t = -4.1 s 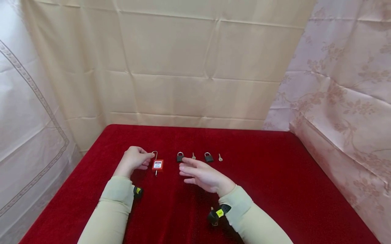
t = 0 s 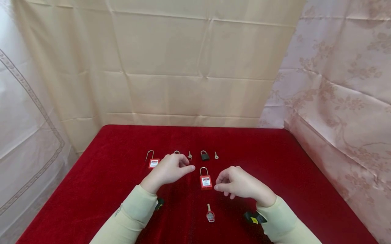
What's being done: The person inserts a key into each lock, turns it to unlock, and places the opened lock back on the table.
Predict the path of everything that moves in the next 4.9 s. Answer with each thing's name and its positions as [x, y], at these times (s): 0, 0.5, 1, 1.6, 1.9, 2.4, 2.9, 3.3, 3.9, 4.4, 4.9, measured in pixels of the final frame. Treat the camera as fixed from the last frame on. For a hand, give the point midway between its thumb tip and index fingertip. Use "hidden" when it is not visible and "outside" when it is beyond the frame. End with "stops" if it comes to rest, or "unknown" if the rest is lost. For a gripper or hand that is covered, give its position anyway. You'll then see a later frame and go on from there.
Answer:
left hand: [193, 167] [193, 170] [193, 174] [193, 176] [193, 175] [192, 175] [193, 176] [193, 177] stops
right hand: [216, 189] [214, 200] [214, 208] [214, 215] [215, 218] [215, 218] [214, 216] [214, 218] stops

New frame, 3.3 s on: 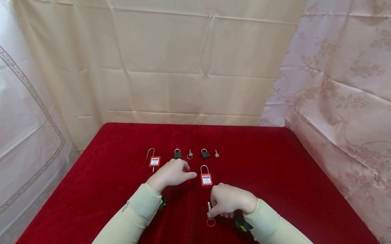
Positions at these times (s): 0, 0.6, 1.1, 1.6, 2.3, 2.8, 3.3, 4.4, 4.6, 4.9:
silver key with red ring: [210, 213] [208, 212] [207, 211] [207, 211] [207, 205] [215, 172] [226, 153] [235, 149] stops
left hand: [193, 175] [193, 177] [193, 177] [192, 177] [193, 169] [191, 163] [187, 159] [202, 172] [201, 173] [204, 176]
right hand: [214, 216] [212, 218] [212, 217] [211, 216] [209, 209] [215, 175] [225, 158] [232, 154] stops

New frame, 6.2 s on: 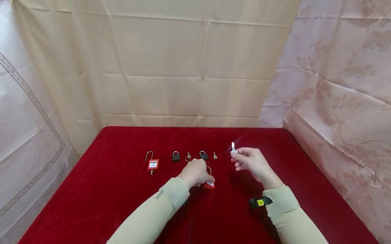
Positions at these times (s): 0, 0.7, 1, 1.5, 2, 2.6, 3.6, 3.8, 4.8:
red padlock with white label: [209, 182] [210, 182] [211, 182] [207, 167] [198, 158] [190, 155] [186, 152] stops
silver key with red ring: [234, 151] [234, 151] [234, 151] [236, 149] [226, 152] [218, 156] [204, 161] [201, 165] [191, 175]
left hand: [209, 181] [211, 181] [211, 181] [208, 164] [198, 156] [188, 152] stops
right hand: [232, 155] [233, 155] [233, 155] [234, 153] [224, 156] [216, 160] [202, 166] [199, 170] [191, 181]

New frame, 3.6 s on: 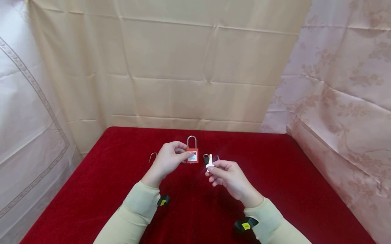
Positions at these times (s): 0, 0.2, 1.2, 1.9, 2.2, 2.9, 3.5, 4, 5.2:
red padlock with white label: [192, 155] [192, 155] [194, 155] [197, 158] [198, 159] [199, 160] [199, 160] [199, 160] [203, 159]
silver key with red ring: [210, 164] [207, 168] [197, 178] [197, 179] [198, 178] [198, 178] [199, 178] [199, 177] [205, 171]
left hand: [192, 152] [191, 152] [193, 153] [196, 156] [196, 156] [198, 157] [198, 157] [198, 157] [202, 158]
right hand: [208, 169] [205, 173] [197, 184] [197, 184] [197, 183] [198, 182] [198, 181] [198, 182] [204, 173]

